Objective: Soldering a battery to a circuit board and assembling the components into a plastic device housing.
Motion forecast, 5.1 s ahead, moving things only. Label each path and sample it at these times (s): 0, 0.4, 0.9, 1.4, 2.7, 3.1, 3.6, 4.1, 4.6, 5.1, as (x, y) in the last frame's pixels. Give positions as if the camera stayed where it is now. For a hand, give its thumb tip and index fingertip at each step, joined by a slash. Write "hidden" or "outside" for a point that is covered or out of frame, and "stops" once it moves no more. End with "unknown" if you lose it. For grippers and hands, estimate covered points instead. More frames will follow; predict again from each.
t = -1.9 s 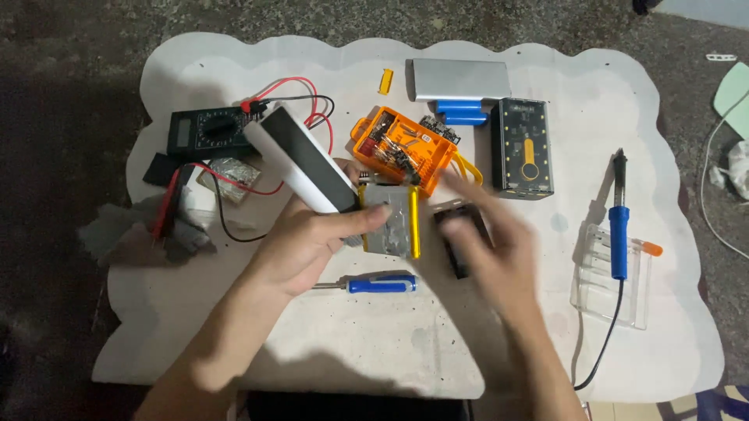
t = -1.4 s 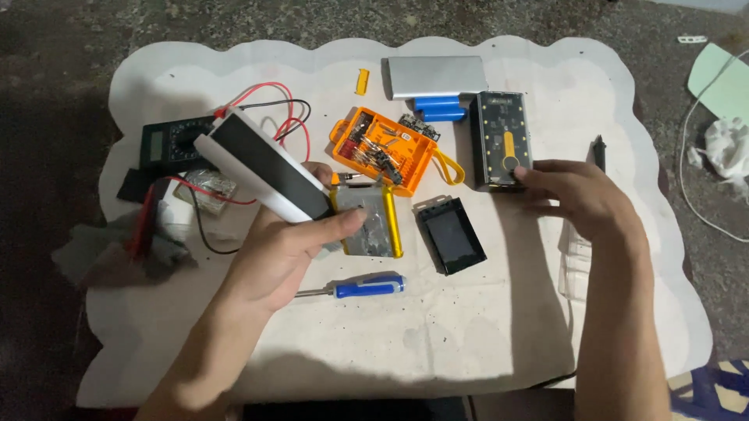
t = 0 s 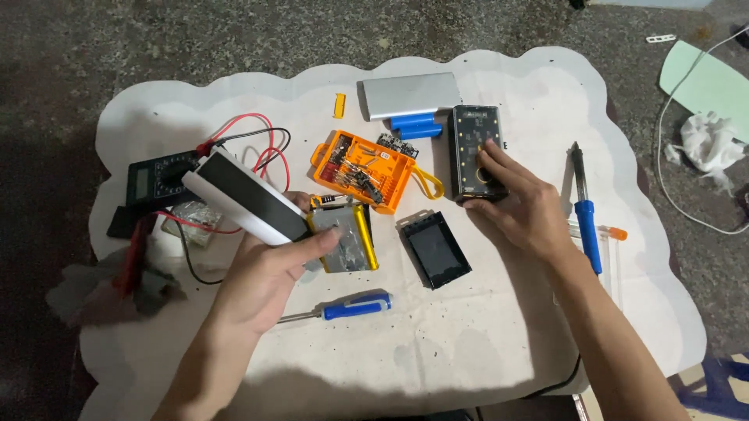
white and black cleaning brush: (248, 199) (243, 205) (253, 207) (277, 220) (270, 217) (255, 205) (243, 203) (236, 192) (263, 202) (266, 209)
silver pouch battery with yellow tape: (345, 237) (336, 222) (346, 207) (369, 206) (366, 212) (355, 239) (341, 231) (345, 228) (350, 233) (352, 217)
left hand: (330, 240)/(297, 204) (335, 223)/(296, 208) (280, 211)/(302, 201) (343, 242)/(323, 202) (331, 241)/(312, 196) (313, 230)/(296, 190) (302, 230)/(275, 184) (297, 221)/(271, 184) (319, 223)/(284, 200) (320, 240)/(295, 218)
right hand: (470, 207)/(481, 151) (357, 222)/(321, 223) (371, 207)/(332, 191) (363, 239)/(347, 205) (359, 248)/(352, 213) (351, 269)/(341, 210) (340, 266)/(331, 199) (345, 265)/(339, 196) (324, 261)/(338, 204) (348, 253)/(341, 189)

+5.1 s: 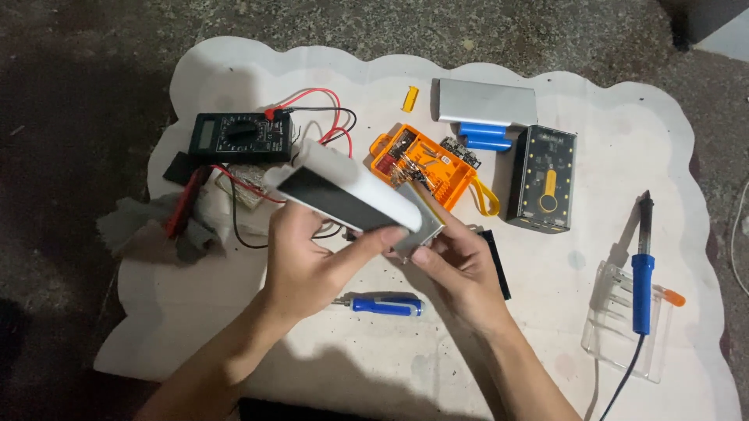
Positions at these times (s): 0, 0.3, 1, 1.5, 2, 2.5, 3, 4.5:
white and black cleaning brush: (346, 193) (343, 188) (354, 191) (354, 188) (362, 200) (346, 203) (311, 179) (348, 186)
silver pouch battery with yellow tape: (421, 219) (412, 242) (429, 211) (432, 214) (422, 208) (406, 212) (421, 225) (413, 236)
left hand: (394, 237)/(371, 208) (391, 234)/(371, 200) (399, 239)/(375, 217) (395, 239)/(374, 200) (404, 251)/(394, 211) (385, 253)/(388, 196) (367, 205)/(342, 178) (397, 221)/(380, 194)
right hand: (412, 256)/(414, 188) (405, 266)/(413, 197) (418, 253)/(430, 181) (422, 253)/(429, 184) (403, 268)/(418, 193) (395, 268)/(413, 194) (427, 258)/(433, 172) (408, 268)/(422, 189)

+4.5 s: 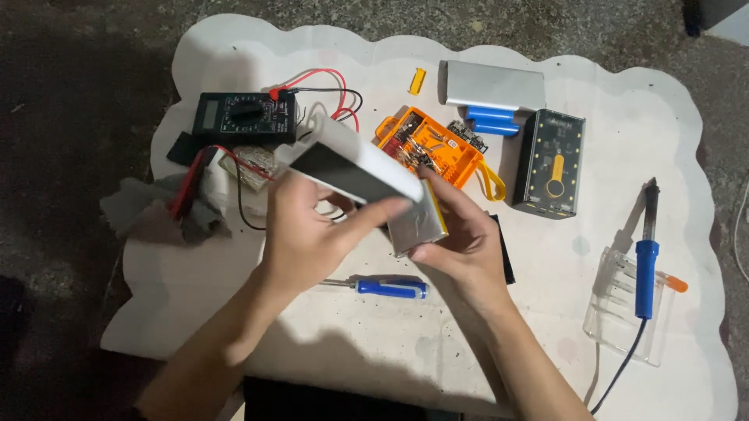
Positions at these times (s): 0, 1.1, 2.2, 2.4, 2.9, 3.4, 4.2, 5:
white and black cleaning brush: (353, 170) (347, 173) (358, 192) (347, 170) (358, 183) (313, 141) (307, 136) (364, 168)
silver pouch battery with yellow tape: (418, 222) (440, 213) (448, 218) (434, 222) (442, 210) (462, 163) (451, 163) (451, 163)
black plastic housing half: (390, 226) (390, 226) (390, 226) (390, 226) (390, 226) (390, 226) (372, 223) (443, 229)
left hand: (403, 205)/(385, 178) (398, 211)/(378, 171) (406, 239)/(401, 196) (396, 214)/(383, 188) (400, 234)/(392, 185) (361, 171)/(338, 131) (358, 163)/(336, 132) (408, 203)/(389, 172)
right hand: (412, 254)/(427, 174) (452, 226)/(412, 184) (439, 267)/(427, 182) (433, 263)/(427, 182) (434, 252)/(429, 179) (458, 194)/(464, 136) (379, 236)/(395, 186) (451, 245)/(428, 169)

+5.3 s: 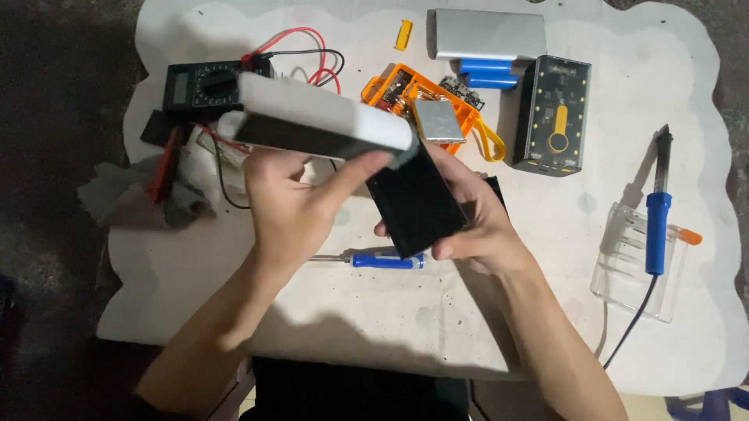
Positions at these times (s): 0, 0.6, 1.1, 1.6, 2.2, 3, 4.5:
white and black cleaning brush: (322, 122) (344, 145) (343, 132) (375, 159) (333, 114) (325, 114) (404, 181)
black plastic housing half: (417, 201) (423, 207) (414, 210) (420, 203) (426, 222) (412, 212) (700, 100)
left hand: (382, 161)/(360, 135) (394, 192)/(381, 160) (395, 173)/(379, 157) (410, 190)/(383, 133) (372, 160)/(349, 100) (357, 152)/(348, 114) (482, 94)/(464, 49)
right hand: (435, 252)/(406, 146) (430, 251)/(417, 138) (439, 248)/(411, 142) (396, 237)/(444, 115) (401, 264)/(487, 125) (387, 245)/(417, 138) (558, 164)/(600, 110)

